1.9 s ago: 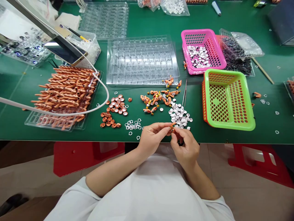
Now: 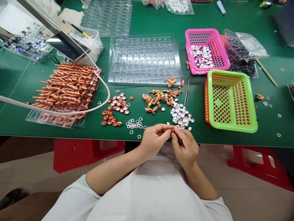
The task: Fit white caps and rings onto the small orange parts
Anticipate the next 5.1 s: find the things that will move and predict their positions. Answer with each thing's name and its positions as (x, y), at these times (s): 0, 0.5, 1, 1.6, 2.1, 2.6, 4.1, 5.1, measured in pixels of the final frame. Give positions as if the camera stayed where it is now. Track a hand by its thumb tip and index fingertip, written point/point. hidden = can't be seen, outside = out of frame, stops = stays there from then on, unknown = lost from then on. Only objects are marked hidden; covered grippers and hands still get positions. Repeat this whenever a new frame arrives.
small orange plastic part: (173, 130) (175, 131) (176, 137) (176, 137) (174, 137) (173, 139) (174, 135) (172, 133)
left hand: (173, 131)/(175, 128) (173, 133)/(175, 131) (172, 139)/(179, 138) (170, 139)/(177, 138) (171, 139)/(176, 138) (170, 140)/(175, 139) (167, 137)/(175, 136) (173, 135)/(171, 132)
right hand: (174, 135)/(174, 128) (176, 136)/(175, 128) (178, 140)/(175, 133) (177, 140)/(175, 134) (176, 141)/(175, 134) (176, 142)/(174, 134) (175, 139)/(173, 133) (177, 140)/(172, 130)

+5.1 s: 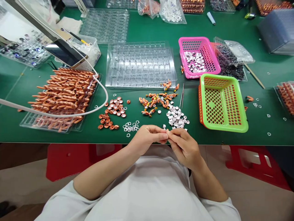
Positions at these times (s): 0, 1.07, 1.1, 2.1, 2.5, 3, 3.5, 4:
right hand: (172, 141)/(167, 132) (172, 141)/(171, 137) (172, 142)/(171, 137) (170, 138)/(170, 132) (171, 139)/(171, 134) (171, 140)/(168, 133) (170, 138)/(169, 132) (171, 138)/(170, 132)

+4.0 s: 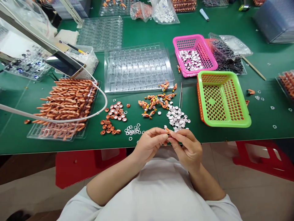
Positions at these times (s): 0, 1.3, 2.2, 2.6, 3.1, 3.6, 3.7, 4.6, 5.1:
right hand: (172, 139)/(170, 133) (171, 138)/(168, 130) (170, 138)/(167, 130) (170, 138)/(166, 131) (168, 137)/(167, 128) (171, 139)/(166, 129) (171, 139)/(165, 129) (170, 138)/(168, 127) (171, 140)/(166, 130)

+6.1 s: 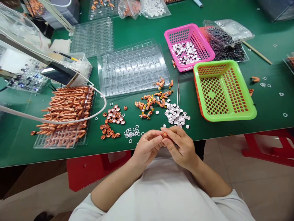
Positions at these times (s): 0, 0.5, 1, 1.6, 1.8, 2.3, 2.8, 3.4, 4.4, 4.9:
small orange plastic part: (164, 135) (165, 138) (164, 140) (164, 142) (165, 144) (168, 148) (168, 150) (169, 138) stops
left hand: (163, 137)/(162, 135) (162, 139)/(161, 137) (162, 141)/(161, 138) (161, 143)/(161, 142) (162, 145)/(163, 144) (163, 152)/(171, 149) (163, 155)/(171, 149) (166, 143)/(170, 138) (167, 146)/(169, 142) (165, 145)/(168, 141)
right hand: (167, 140)/(162, 129) (168, 142)/(161, 131) (167, 144)/(163, 132) (167, 146)/(162, 134) (168, 147)/(163, 135) (172, 151)/(168, 142) (171, 152)/(169, 144) (172, 144)/(170, 139) stops

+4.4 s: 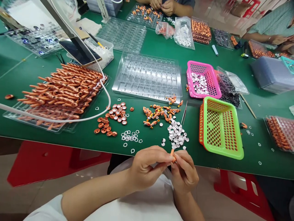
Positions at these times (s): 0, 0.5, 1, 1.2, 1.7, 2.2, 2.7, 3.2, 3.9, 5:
small orange plastic part: (173, 155) (172, 155) (172, 153) (171, 153) (170, 153) (167, 151) (167, 150) (169, 150) (170, 154) (168, 155)
left hand: (169, 164)/(176, 161) (169, 162)/(176, 160) (169, 160)/(176, 159) (168, 160)/(176, 158) (168, 159)/(175, 157) (167, 157)/(171, 155) (168, 155)/(169, 151) (168, 152)/(171, 149) (170, 155)/(169, 149) (169, 160)/(171, 154)
right hand: (174, 163)/(175, 157) (173, 162)/(174, 157) (174, 161)/(174, 157) (173, 161)/(174, 156) (172, 160)/(171, 155) (170, 160)/(169, 154) (169, 158)/(168, 150) (170, 156)/(169, 149) (172, 159)/(172, 151) (173, 158)/(168, 149)

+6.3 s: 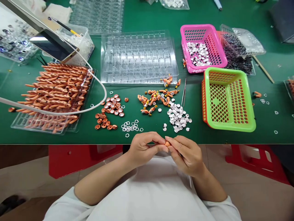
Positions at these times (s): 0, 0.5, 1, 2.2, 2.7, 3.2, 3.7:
small orange plastic part: (167, 144) (168, 145) (168, 139) (168, 137) (170, 140) (169, 141) (171, 137)
left hand: (168, 149)/(166, 147) (169, 149)/(167, 149) (168, 142)/(167, 140) (165, 140)/(173, 136) (164, 141)/(172, 139) (164, 144)/(171, 143) (165, 138)/(172, 137)
right hand: (171, 148)/(166, 138) (171, 150)/(168, 139) (171, 143)/(166, 134) (170, 142)/(165, 133) (171, 144)/(166, 135) (172, 145)/(168, 135) (172, 141)/(170, 132)

